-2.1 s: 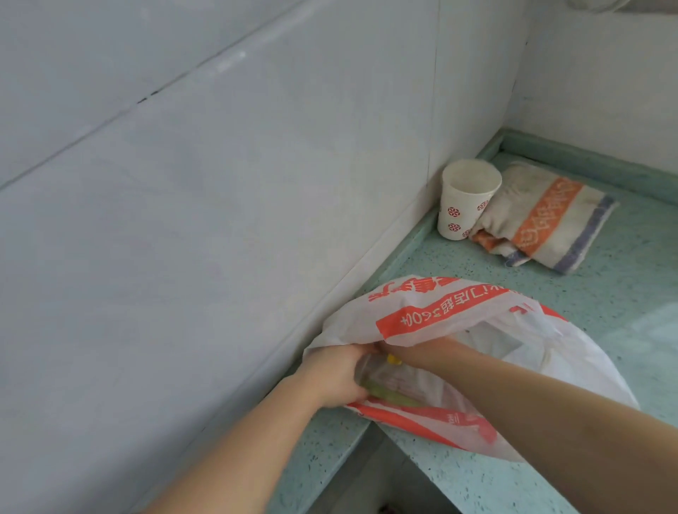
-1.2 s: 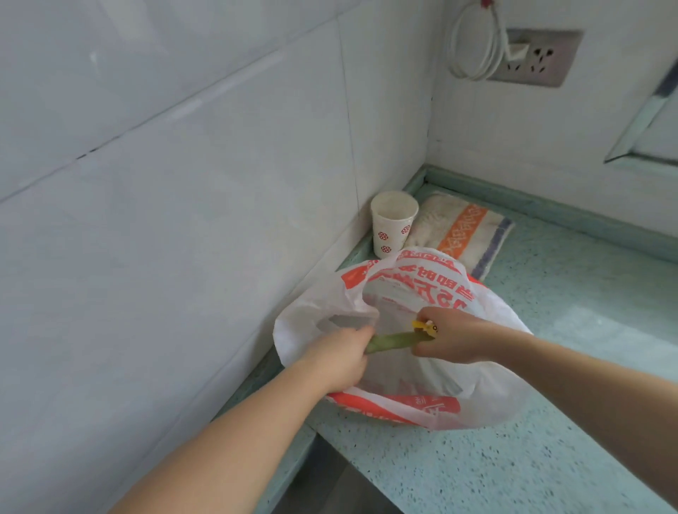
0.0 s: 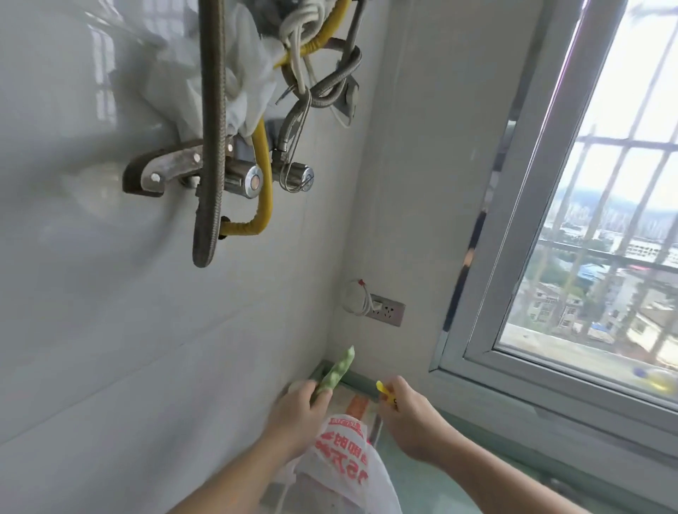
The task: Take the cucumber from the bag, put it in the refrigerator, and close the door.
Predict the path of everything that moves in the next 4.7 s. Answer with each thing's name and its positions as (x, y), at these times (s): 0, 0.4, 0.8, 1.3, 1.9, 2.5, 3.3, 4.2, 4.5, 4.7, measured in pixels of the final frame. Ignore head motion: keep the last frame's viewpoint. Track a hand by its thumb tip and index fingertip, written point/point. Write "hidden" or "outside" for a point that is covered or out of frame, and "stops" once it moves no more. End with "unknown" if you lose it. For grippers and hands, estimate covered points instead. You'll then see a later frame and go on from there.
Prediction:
long green vegetable (cucumber): (327, 384) (406, 391) outside hidden hidden hidden hidden hidden hidden hidden
small yellow wrapped candy: (386, 391) (496, 419) outside hidden hidden hidden hidden hidden hidden hidden
left hand: (328, 385)/(326, 402) (407, 389)/(403, 405) outside unknown
right hand: (380, 393)/(382, 403) (489, 412)/(516, 451) outside unknown

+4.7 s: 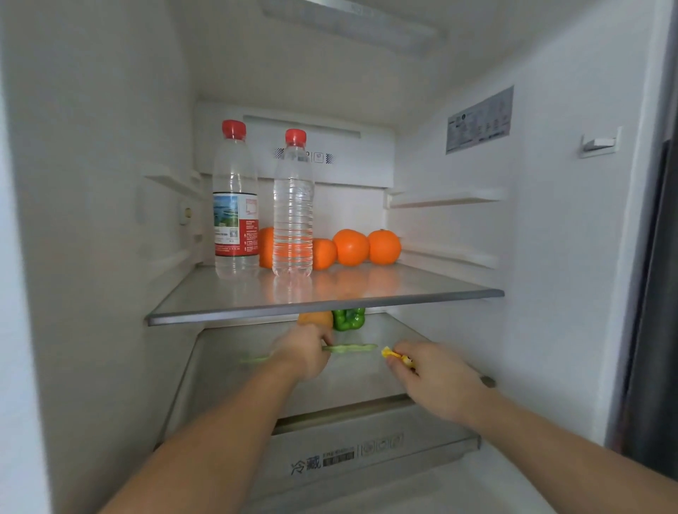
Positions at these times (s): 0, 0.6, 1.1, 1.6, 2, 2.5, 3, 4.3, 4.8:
long green vegetable (cucumber): (310, 351) (323, 356) stops
small yellow wrapped candy: (397, 356) (563, 419) hidden outside outside outside outside stops
left hand: (330, 353)/(335, 348) (462, 391)/(450, 376) outside outside outside outside outside unknown
right hand: (385, 353)/(407, 375) (550, 416)/(596, 470) unknown

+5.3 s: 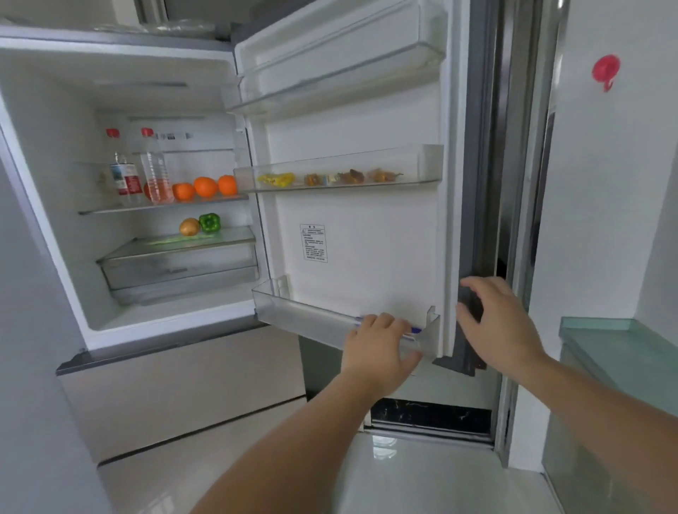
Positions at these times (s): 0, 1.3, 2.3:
upper refrigerator door: (344, 180) (175, 196) (165, 194)
left hand: (419, 345)/(410, 326) outside (13, 301)/(9, 286)
right hand: (459, 302)/(464, 276) (6, 358)/(11, 280) (68, 294)/(23, 262)

